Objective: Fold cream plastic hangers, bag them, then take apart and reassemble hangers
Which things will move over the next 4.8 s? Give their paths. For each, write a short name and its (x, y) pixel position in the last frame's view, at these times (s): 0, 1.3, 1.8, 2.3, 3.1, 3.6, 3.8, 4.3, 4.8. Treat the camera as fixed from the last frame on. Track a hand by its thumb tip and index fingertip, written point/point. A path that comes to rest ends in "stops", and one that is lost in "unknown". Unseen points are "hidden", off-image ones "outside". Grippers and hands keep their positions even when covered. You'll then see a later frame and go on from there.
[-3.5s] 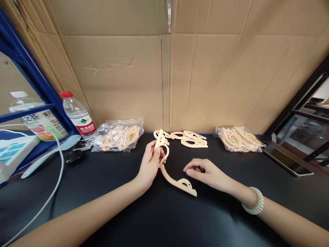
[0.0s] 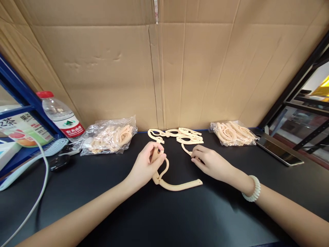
cream folding plastic hanger: (158, 174) (163, 176) (158, 173) (159, 174) (162, 175) (163, 173) (165, 182) (170, 176) (174, 177)
curved cream hanger arm: (180, 187) (193, 158) (185, 155) (180, 162) (189, 160) (186, 156) stops
small cream hanger end piece: hidden hidden hidden hidden hidden (161, 153) (174, 163) (194, 185) (197, 198)
cream hanger hook: (167, 165) (172, 163) (167, 161) (168, 163) (173, 165) (189, 177) (187, 207) (160, 221) outside
left hand: (165, 154)/(162, 154) (164, 159)/(164, 160) (161, 155)/(161, 154) (164, 157)/(163, 156) (167, 160)/(162, 144) (169, 161)/(168, 157) (174, 170)/(173, 158) (170, 173)/(176, 166) (166, 183)/(171, 184)
right hand: (194, 158)/(192, 162) (186, 172)/(184, 183) (186, 168)/(183, 172) (184, 171)/(180, 173) (190, 169)/(188, 164) (188, 169)/(186, 170) (183, 167)/(182, 170) (178, 168)/(180, 175) (176, 180)/(183, 192)

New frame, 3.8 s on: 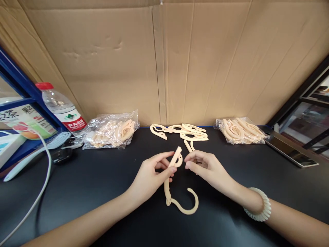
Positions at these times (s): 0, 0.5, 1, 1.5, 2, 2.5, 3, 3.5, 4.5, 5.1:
cream folding plastic hanger: (168, 180) (172, 173) (175, 176) (145, 193) (163, 166) (169, 165) (162, 168) (154, 161) (162, 149) (162, 148)
small cream hanger end piece: (177, 160) (197, 184) (201, 198) (210, 139) (199, 150) stops
cream hanger hook: (190, 207) (161, 219) (140, 245) (135, 225) (194, 167) (199, 154) (197, 160) (197, 162) (176, 155) (179, 151)
left hand: (177, 167)/(176, 155) (172, 170)/(179, 163) (168, 180)/(173, 181) (163, 155)/(163, 165) (154, 144)/(153, 151) (156, 148)/(155, 150) (178, 177)/(177, 181) (170, 177)/(175, 187) (169, 169)/(174, 168) (168, 168)/(173, 167)
right hand: (186, 165)/(186, 167) (182, 165)/(183, 173) (178, 177)/(186, 191) (208, 141)/(202, 141) (207, 147)/(198, 147) (191, 170)/(189, 166) (185, 180)/(186, 174) (183, 185)/(190, 186) (184, 165)/(177, 161) (187, 162)/(180, 156)

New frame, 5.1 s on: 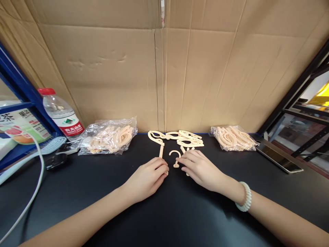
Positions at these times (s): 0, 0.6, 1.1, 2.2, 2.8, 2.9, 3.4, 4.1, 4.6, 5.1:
cream folding plastic hanger: (190, 143) (190, 143) (190, 143) (190, 143) (199, 142) (199, 142) (190, 157) (162, 164) (152, 159) (159, 164)
left hand: (166, 173)/(170, 173) (166, 173)/(171, 172) (166, 174)/(171, 173) (166, 175)/(172, 175) (166, 175)/(172, 176) (166, 175)/(172, 176) (169, 169)/(169, 155) (162, 158)/(161, 163) (151, 149)/(149, 154) (157, 155)/(156, 161)
right hand: (184, 168)/(177, 162) (196, 168)/(191, 158) (202, 171)/(196, 164) (201, 146)/(201, 145) (207, 146)/(207, 146) (208, 145)/(207, 145) (202, 152)/(199, 151) (194, 164)/(194, 167) (214, 144)/(217, 133) (193, 166)/(192, 170)

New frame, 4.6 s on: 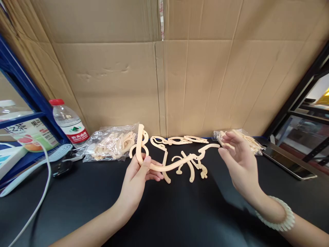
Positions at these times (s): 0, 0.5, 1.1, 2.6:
cream folding plastic hanger: (154, 166) (161, 171) (171, 164) (159, 173)
left hand: (153, 155)/(151, 161) (159, 162)/(158, 167) (165, 179)/(175, 175) (168, 195)/(174, 203)
right hand: (216, 150)/(220, 138) (196, 173)/(196, 177) (193, 186)/(196, 193) (186, 198)/(187, 198)

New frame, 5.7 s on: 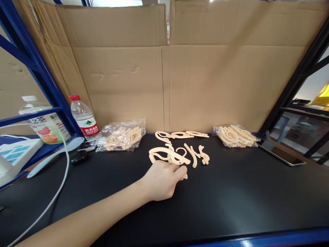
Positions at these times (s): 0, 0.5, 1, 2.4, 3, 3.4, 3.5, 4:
cream folding plastic hanger: (168, 156) (173, 163) (169, 152) (172, 161) (170, 163) (173, 167) stops
curved cream hanger arm: hidden hidden hidden (214, 150) (222, 144) (196, 151) (194, 152) (199, 151)
left hand: (176, 176)/(178, 179) (180, 188)/(184, 190) (181, 173)/(185, 175) (176, 160)/(175, 156) (175, 156)/(175, 164) (178, 162)/(177, 169) stops

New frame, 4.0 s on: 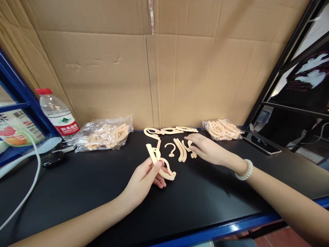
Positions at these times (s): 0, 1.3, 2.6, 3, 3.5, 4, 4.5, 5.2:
cream folding plastic hanger: (160, 165) (162, 166) (159, 165) (146, 194) (139, 201) (134, 193) (159, 172) (163, 162)
small cream hanger end piece: hidden (158, 154) (184, 171) (187, 182) (178, 168) (197, 134) (192, 139) (191, 141)
left hand: (166, 160)/(165, 167) (166, 161)/(166, 163) (162, 162)/(168, 156) (157, 171)/(163, 171) (158, 169)/(163, 170) (154, 150)/(155, 160) (149, 142)/(146, 150) (155, 156)/(158, 146)
right hand: (188, 149)/(182, 141) (181, 154)/(177, 152) (173, 157)/(171, 163) (170, 166)/(173, 177) (170, 166)/(175, 176) (195, 133)/(193, 135) (201, 140)/(189, 140) (176, 165)/(179, 166)

